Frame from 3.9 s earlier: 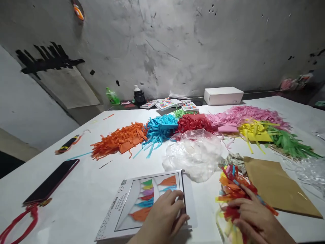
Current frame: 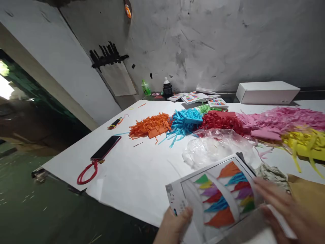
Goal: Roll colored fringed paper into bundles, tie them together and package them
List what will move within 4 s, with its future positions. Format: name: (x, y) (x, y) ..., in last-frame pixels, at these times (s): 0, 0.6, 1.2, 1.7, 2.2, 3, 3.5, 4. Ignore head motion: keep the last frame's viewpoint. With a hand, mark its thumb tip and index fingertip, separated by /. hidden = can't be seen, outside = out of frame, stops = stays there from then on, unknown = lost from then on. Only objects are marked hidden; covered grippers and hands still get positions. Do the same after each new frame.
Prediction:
white printed tassel garland box: (216, 201) (244, 204) (247, 209) (257, 226) (246, 230) (266, 195) (267, 177) (281, 177)
left hand: (192, 208)/(196, 196) (224, 220)/(221, 187) outside/(233, 213) (238, 235)/(219, 189) (214, 199)/(206, 188) (224, 167)/(234, 158) (225, 161)/(234, 152) (227, 151)/(229, 144)
right hand: (243, 211)/(235, 188) (227, 215)/(222, 188) (268, 234)/(273, 204) (275, 226)/(287, 202) (275, 229)/(277, 210) (298, 193)/(300, 179) (300, 189)/(321, 182) unknown

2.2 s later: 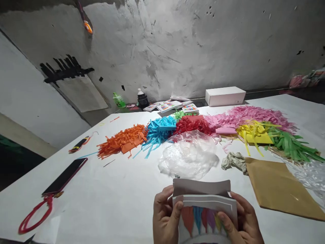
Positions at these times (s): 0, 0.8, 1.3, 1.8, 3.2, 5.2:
white printed tassel garland box: (204, 218) (206, 183) (204, 168) (205, 166) (199, 169) (199, 179)
left hand: (177, 200)/(173, 191) (174, 168)/(183, 159) (172, 163)/(177, 154) (175, 154)/(172, 148) (189, 157)/(194, 152) (203, 174)/(190, 144)
right hand: (225, 209)/(229, 193) (228, 175)/(233, 164) (230, 171)/(238, 162) unknown

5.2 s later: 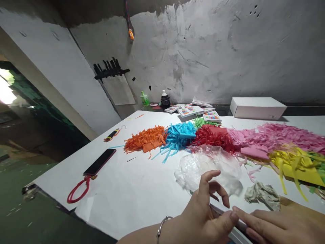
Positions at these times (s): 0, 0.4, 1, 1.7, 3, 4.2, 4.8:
white printed tassel garland box: (235, 229) (254, 222) (281, 230) (250, 229) (244, 217) (236, 207) (236, 207)
brown paper sheet: (304, 213) (304, 213) (304, 213) (304, 213) (304, 213) outside (305, 213)
left hand: (240, 224)/(222, 175) (214, 181)/(203, 155) (239, 209)/(247, 211) (215, 191)/(233, 192) (238, 226)/(246, 197) (319, 238)/outside (318, 242)/outside

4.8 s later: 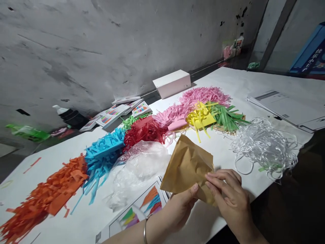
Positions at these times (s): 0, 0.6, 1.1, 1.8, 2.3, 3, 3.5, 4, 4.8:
white printed tassel garland box: (138, 216) (138, 216) (138, 216) (138, 216) (127, 241) (127, 239) outside outside hidden
brown paper sheet: (188, 169) (190, 170) (192, 169) (207, 163) stops
left hand: (198, 184)/(207, 178) (199, 183)/(206, 177) (200, 183)/(207, 180) (166, 190)/(170, 184) (161, 189)/(164, 182) (164, 199)/(163, 178) (166, 199)/(162, 182) (146, 216)/(152, 197) outside
right hand: (211, 181)/(206, 177) (214, 182)/(207, 182) (211, 181)/(208, 182) (195, 202)/(199, 203) (166, 197)/(174, 198) (170, 197)/(172, 197) (164, 216)/(175, 210) (165, 239)/(169, 215) outside

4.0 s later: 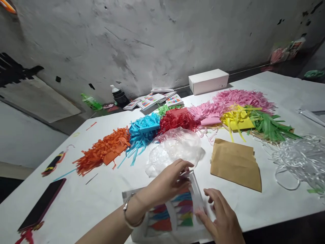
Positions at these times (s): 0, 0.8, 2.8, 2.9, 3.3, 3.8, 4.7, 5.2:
white printed tassel garland box: (165, 211) (147, 230) hidden hidden hidden hidden hidden hidden
green fringed paper stack: (268, 126) (268, 126) (268, 126) (268, 126) (266, 120) (268, 118) (258, 124) (263, 124)
left hand: (190, 184)/(195, 171) (154, 202)/(159, 188) (191, 163)/(197, 158) (211, 155)/(212, 152) (219, 149)/(220, 143) (264, 120)/(264, 113) (259, 116)/(252, 120) (259, 120)/(254, 119)
right hand: (200, 209)/(204, 192) (201, 207)/(195, 203) (245, 165)/(241, 157) (260, 146)/(256, 142) (258, 123)/(263, 118) (235, 131)/(236, 126) (252, 121)/(253, 119) (260, 121)/(254, 124)

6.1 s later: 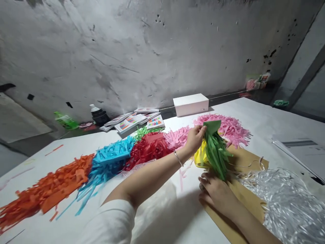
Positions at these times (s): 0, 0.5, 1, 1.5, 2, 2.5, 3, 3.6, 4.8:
brown paper sheet: (234, 213) (241, 212) (237, 208) stops
green fringed paper stack: (216, 146) (148, 175) outside outside outside outside outside outside (104, 198)
left hand: (207, 126)/(207, 131) (151, 137)/(150, 148) (153, 216)/(156, 224) (135, 229)/(142, 232) outside/(150, 241) (144, 240)/outside outside outside (62, 165)/(61, 172)
right hand: (201, 190)/(197, 179) (206, 182)/(207, 181) (207, 180)/(207, 173) (191, 188)/(193, 183) outside outside outside outside/(149, 238) (257, 218)/(255, 211)

